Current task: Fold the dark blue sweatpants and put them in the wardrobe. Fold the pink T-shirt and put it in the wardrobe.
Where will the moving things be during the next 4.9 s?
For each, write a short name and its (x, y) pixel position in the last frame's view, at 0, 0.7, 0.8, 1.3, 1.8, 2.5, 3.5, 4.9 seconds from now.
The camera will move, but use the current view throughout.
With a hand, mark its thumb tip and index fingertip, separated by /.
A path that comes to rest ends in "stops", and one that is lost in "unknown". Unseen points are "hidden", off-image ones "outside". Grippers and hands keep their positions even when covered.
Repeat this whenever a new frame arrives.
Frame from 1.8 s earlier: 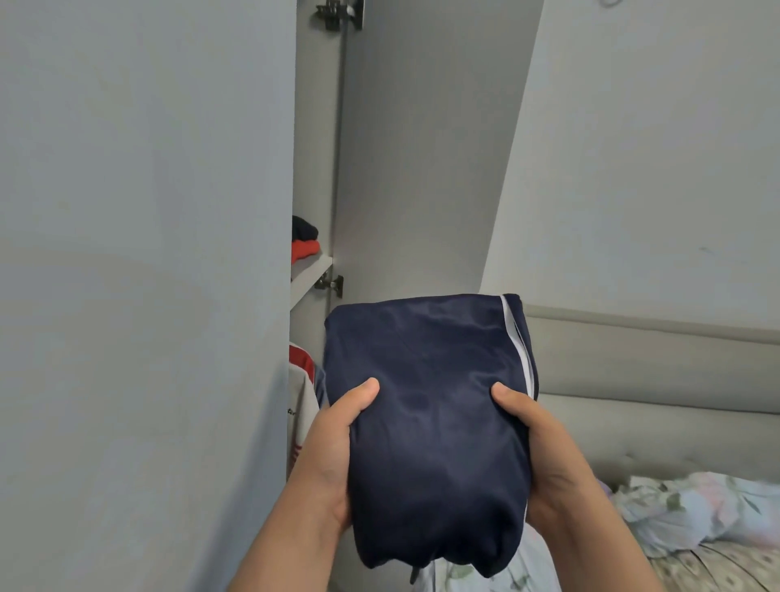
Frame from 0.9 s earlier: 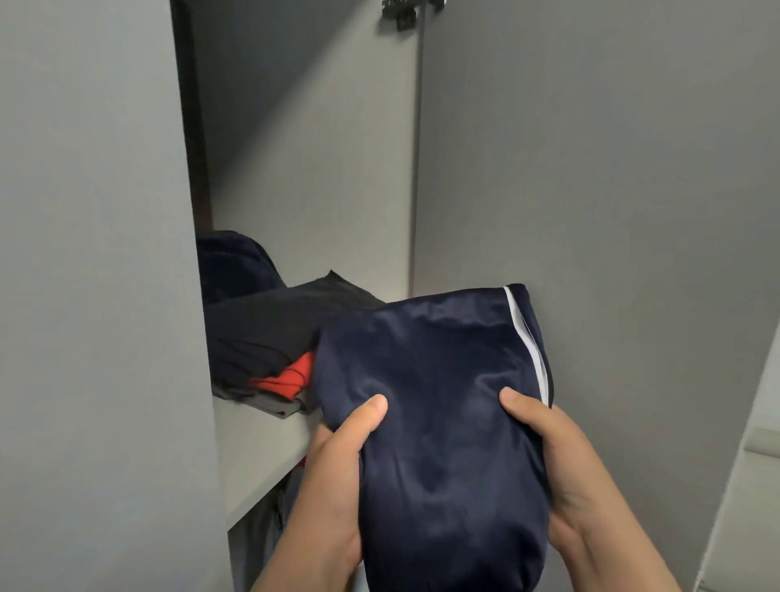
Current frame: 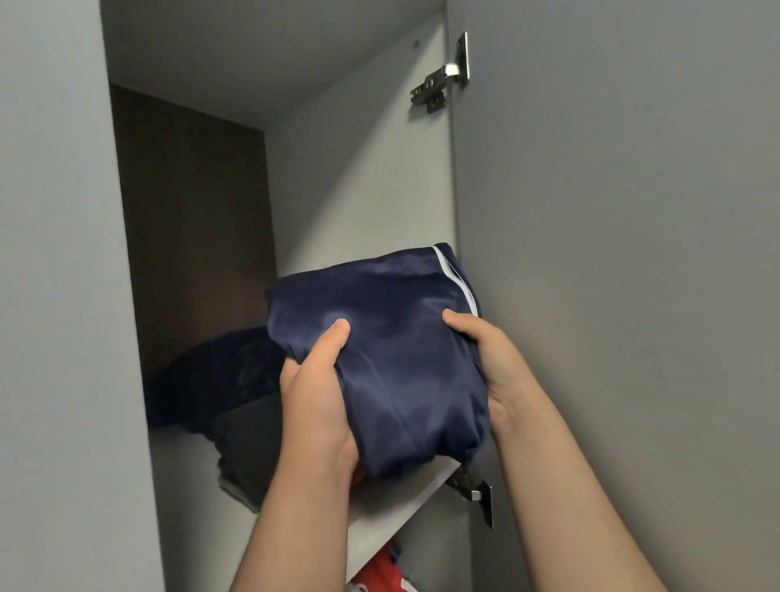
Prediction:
dark blue sweatpants: (388, 356) (353, 382) (355, 383) (332, 380) (349, 384) (349, 384) hidden hidden
left hand: (350, 324)/(342, 316) (306, 350)/(227, 355) (319, 334)/(265, 307) (359, 376)/(310, 361) (405, 437)/(368, 389) outside unknown
right hand: (433, 320)/(412, 319) (377, 336)/(389, 338) (369, 327)/(371, 327) (362, 366)/(355, 355) (433, 429)/(426, 392) outside unknown

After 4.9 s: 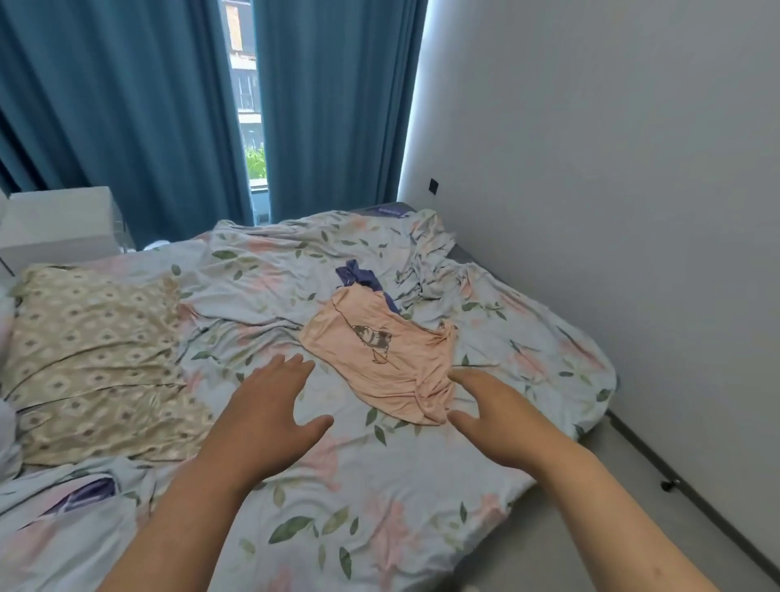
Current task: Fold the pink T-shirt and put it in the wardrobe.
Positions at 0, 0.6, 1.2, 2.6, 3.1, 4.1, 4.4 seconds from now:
pink T-shirt with puppy print: (384, 356) (384, 356) (384, 356) (406, 374) (402, 381) (437, 449) (437, 458)
left hand: (332, 409)/(312, 347) (466, 358)/(442, 333) (445, 375)/(431, 372) (434, 422)/(427, 418) (396, 394)/(385, 394) (378, 398)/(365, 396) (375, 388)/(367, 391)
right hand: (448, 407)/(447, 365) (517, 361)/(508, 343) (472, 379)/(466, 372) (476, 416)/(483, 411) (448, 369)/(453, 361) (460, 380)/(461, 386) (426, 375)/(431, 374)

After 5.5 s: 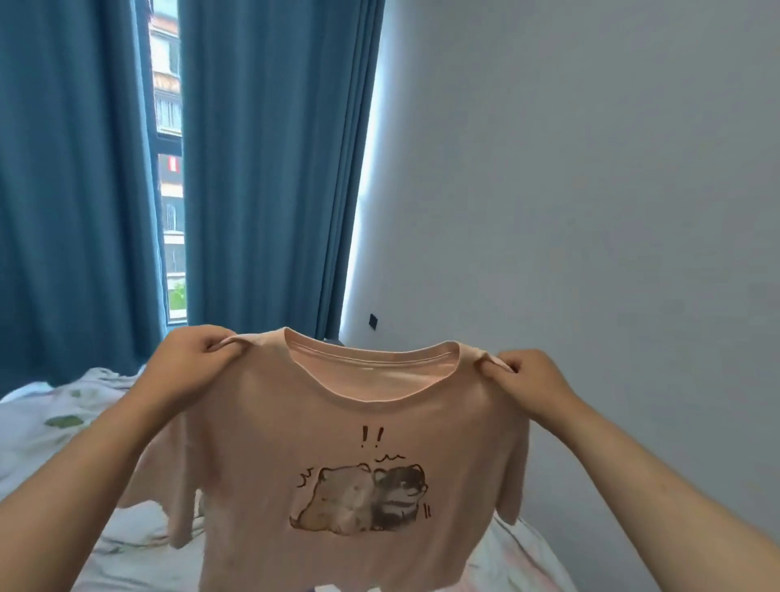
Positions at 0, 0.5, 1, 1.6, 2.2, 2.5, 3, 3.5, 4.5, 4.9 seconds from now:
pink T-shirt with puppy print: (353, 500) (543, 423) (719, 409) outside outside (625, 513) (471, 562) (413, 579) (393, 562) (413, 541)
left hand: (244, 342)/(244, 358) (356, 219)/(343, 246) (481, 238)/(463, 267) (564, 295)/(539, 323) (659, 443)/(599, 466) (517, 477)/(519, 501) (405, 538)/(399, 549) (334, 542)/(337, 557) (315, 493)/(304, 514) (421, 484)/(415, 474)
right hand: (477, 362)/(517, 376) (606, 257)/(613, 292) (645, 255)/(681, 278) (713, 297)/(746, 315) (736, 355)/(739, 372) (595, 411)/(623, 409) (488, 485)/(505, 491) (426, 492)/(428, 499) (395, 461)/(395, 457) (461, 479)/(457, 480)

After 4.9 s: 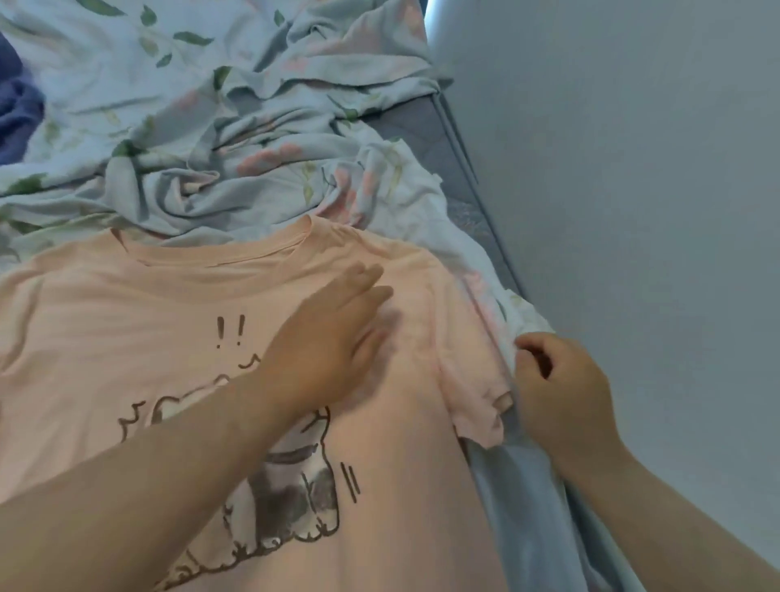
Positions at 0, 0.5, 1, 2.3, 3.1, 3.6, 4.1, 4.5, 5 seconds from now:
pink T-shirt with puppy print: (262, 470) (263, 430) (271, 410) (268, 443) (268, 443) (221, 475) (179, 442) (87, 438) (62, 524)
left hand: (378, 324)/(377, 288) (433, 328)/(422, 297) (452, 348)/(427, 294) (461, 355)/(428, 285) outside outside outside outside outside
right hand: (519, 352)/(503, 352) (489, 360)/(486, 355) (507, 335)/(510, 338) (507, 384)/(523, 337) (43, 498)/(61, 406) outside/(49, 397) (16, 488)/(73, 405) (18, 485)/(74, 403) outside/(22, 388)

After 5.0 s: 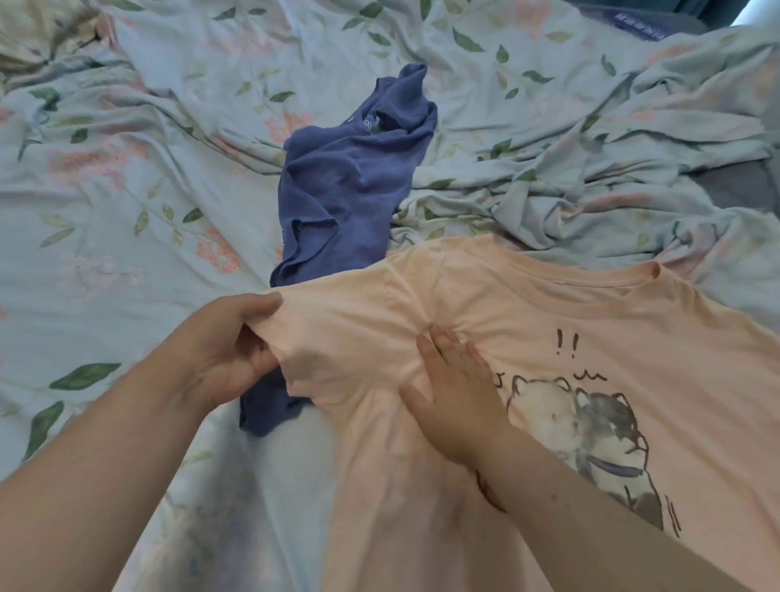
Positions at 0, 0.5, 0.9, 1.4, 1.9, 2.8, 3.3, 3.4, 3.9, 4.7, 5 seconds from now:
pink T-shirt with puppy print: (548, 452) (567, 511) (592, 509) (592, 509) (618, 476) (541, 499) (542, 525) (542, 525) (539, 590) (586, 561) (552, 477)
left hand: (287, 305)/(296, 302) (462, 317)/(465, 307) (418, 460)/(391, 391) (507, 405)/(456, 385) outside (512, 497)/(485, 433) (398, 356)/(384, 335) (414, 421)/(386, 391) outside outside/(245, 582) (316, 414)/(336, 409)
right hand: (401, 380)/(417, 329) (551, 437)/(546, 397) (455, 455)/(450, 395) (695, 508)/(671, 468) outside (610, 409)/(631, 347) (685, 396)/(704, 367) (675, 470)/(700, 429) outside outside outside/(770, 503)

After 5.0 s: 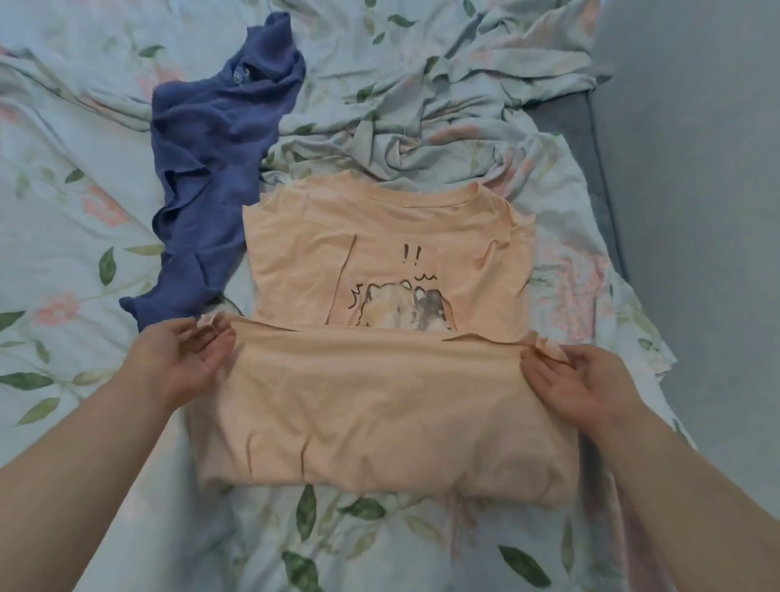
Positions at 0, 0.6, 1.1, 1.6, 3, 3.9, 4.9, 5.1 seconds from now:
pink T-shirt with puppy print: (388, 348) (391, 325) (393, 283) (389, 281) (390, 273) (388, 300) (396, 375) outside
left hand: (201, 326)/(218, 321) (196, 256)/(205, 259) (248, 151)/(223, 138) (345, 299)/(330, 258) (248, 354)/(255, 339) (204, 374)/(200, 378) outside outside
right hand: (554, 355)/(538, 344) (594, 274)/(589, 291) (528, 183)/(546, 174) (452, 295)/(465, 261) (529, 372)/(529, 378) (561, 397)/(564, 392) outside outside

